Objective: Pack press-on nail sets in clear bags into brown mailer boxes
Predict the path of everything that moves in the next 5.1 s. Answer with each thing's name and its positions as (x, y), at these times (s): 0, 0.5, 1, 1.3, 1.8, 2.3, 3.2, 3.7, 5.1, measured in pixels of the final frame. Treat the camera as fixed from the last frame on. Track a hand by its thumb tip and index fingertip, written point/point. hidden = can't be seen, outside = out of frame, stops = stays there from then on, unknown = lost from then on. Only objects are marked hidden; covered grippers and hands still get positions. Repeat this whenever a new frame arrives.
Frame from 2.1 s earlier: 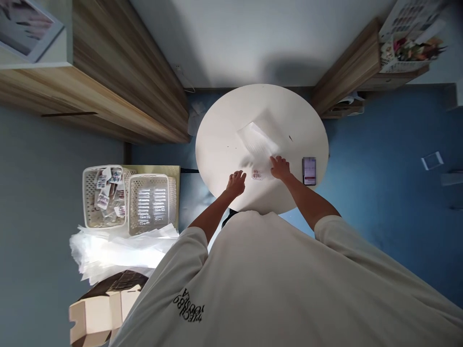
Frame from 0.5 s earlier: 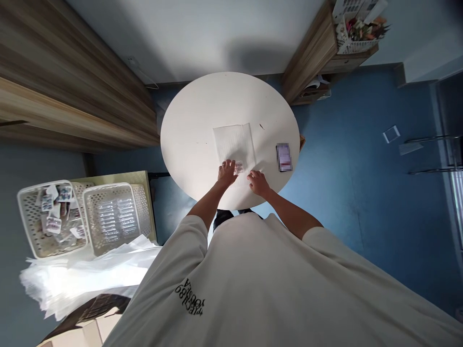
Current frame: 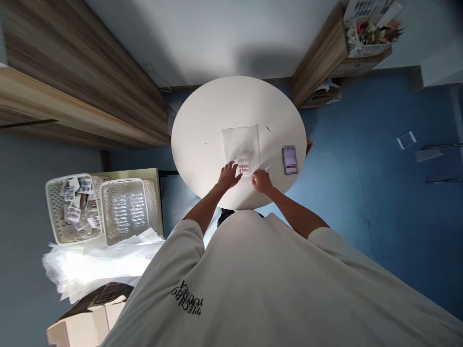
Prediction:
white foam wrap sheet: (241, 151) (240, 150) (239, 150) (240, 149) (239, 149) (239, 152) (244, 159) (239, 160) (234, 160)
left hand: (241, 174)/(239, 166) (235, 171)/(237, 170) (234, 167)/(236, 164) (241, 177)/(244, 168) (239, 175)/(242, 166) (237, 174)/(239, 171) (238, 178)/(244, 167) (241, 180)/(248, 170) (226, 177)/(221, 171)
right hand: (255, 180)/(253, 180) (254, 170)/(252, 166) (251, 178)/(244, 172) (251, 178)/(243, 172) (250, 173)/(243, 170) (248, 172)/(243, 172) (255, 169)/(257, 162) (256, 172)/(260, 170) (241, 174)/(242, 171)

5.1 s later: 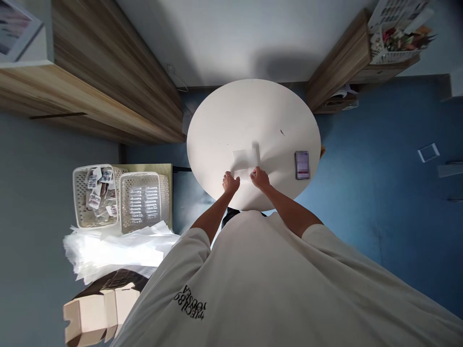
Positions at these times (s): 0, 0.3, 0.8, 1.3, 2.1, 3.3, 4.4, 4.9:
white foam wrap sheet: (246, 161) (246, 161) (248, 159) (253, 158) (252, 158) (251, 166) (229, 158) (206, 152)
left hand: (237, 178)/(232, 172) (241, 177)/(238, 174) (245, 178)/(243, 176) (252, 178)/(253, 175) (247, 184)/(253, 172) (246, 177)/(246, 167) (225, 181)/(229, 167) (205, 175)/(207, 158)
right hand: (252, 176)/(253, 173) (252, 175)/(253, 173) (252, 176)/(247, 176) (258, 174)/(255, 169) (260, 182)/(252, 173) (256, 169)/(256, 164) (232, 163)/(234, 165) (213, 157)/(213, 157)

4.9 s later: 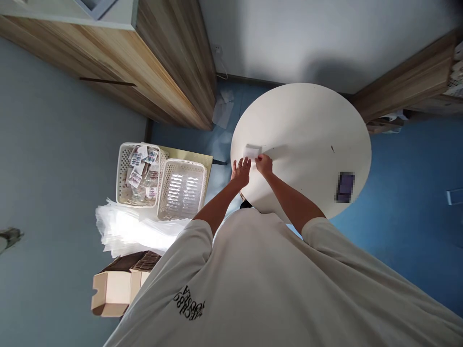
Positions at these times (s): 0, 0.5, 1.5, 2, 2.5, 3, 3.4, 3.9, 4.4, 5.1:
left hand: (246, 176)/(252, 159) (248, 176)/(252, 161) (247, 223)/(244, 205) (212, 219)/(208, 203) (187, 198)/(189, 182) (189, 196)/(191, 180) (188, 196)/(191, 181) (189, 195)/(191, 180) (187, 188)/(188, 177) (275, 179)/(274, 173)
right hand: (256, 159)/(256, 159) (267, 169)/(266, 165) (266, 204)/(261, 202) (228, 201)/(224, 200) (201, 181)/(196, 180) (199, 177)/(197, 179) (193, 179)/(193, 179) (189, 178)/(188, 178) (198, 174)/(194, 168) (285, 182)/(280, 177)

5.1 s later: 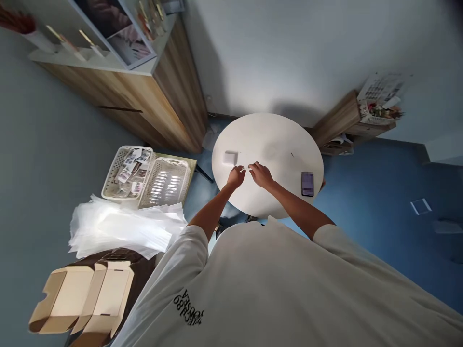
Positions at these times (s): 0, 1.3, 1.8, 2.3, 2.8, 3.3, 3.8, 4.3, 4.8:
clear hinged plastic case: (246, 170) (265, 178) stops
left hand: (244, 171)/(244, 167) (266, 178)/(264, 176) (264, 179)/(264, 177) unknown
right hand: (251, 171)/(248, 169) (272, 180)/(267, 180) (274, 180)/(267, 179) (275, 182)/(269, 182) (274, 180)/(269, 180) (273, 175)/(270, 169) (273, 181)/(272, 175) (271, 178)/(266, 174) (232, 172)/(226, 171)

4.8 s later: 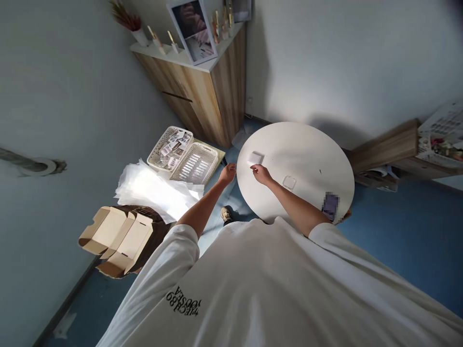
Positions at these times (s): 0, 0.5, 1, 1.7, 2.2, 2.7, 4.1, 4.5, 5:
press-on nail card: hidden hidden (161, 162) (182, 151) (230, 161) (281, 181) (289, 188) (289, 188) (287, 184)
left hand: (235, 172)/(236, 165) (181, 160)/(184, 157) (170, 164)/(170, 161) (179, 152)/(181, 151) (228, 159)/(231, 159) (274, 176)/(277, 174) (282, 186)/(282, 179) (282, 183)/(284, 176) (277, 188)/(280, 181)
right hand: (255, 171)/(249, 169) (202, 165)/(197, 164) (186, 165)/(181, 165) (190, 156)/(191, 153) (236, 161)/(234, 161) (284, 184)/(282, 185) (291, 190)/(292, 184) (292, 188)/(295, 180) (288, 192)/(291, 184)

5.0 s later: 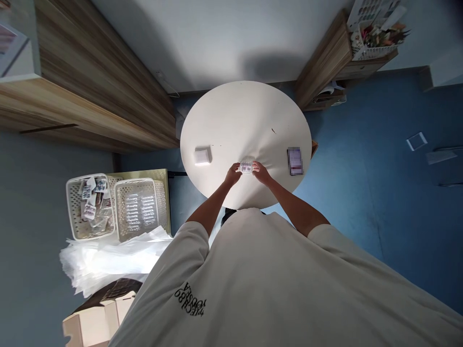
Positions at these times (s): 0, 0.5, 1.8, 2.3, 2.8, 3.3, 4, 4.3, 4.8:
white foam wrap sheet: hidden hidden hidden (98, 286) (87, 301) (94, 291) (159, 220) (210, 177) (238, 160)
left hand: (241, 174)/(241, 164) (238, 186)/(244, 174) (199, 212)/(197, 198) (152, 269)/(153, 252) (142, 282)/(140, 266) (137, 271)/(127, 261) (181, 221)/(172, 206) (226, 183)/(222, 168) (239, 182)/(239, 169)
right hand: (252, 173)/(252, 161) (254, 184)/(247, 174) (218, 196)/(207, 194) (171, 250)/(166, 248) (152, 265)/(148, 266) (123, 247)/(118, 246) (194, 194)/(183, 186) (246, 160)/(236, 150) (262, 174)/(253, 164)

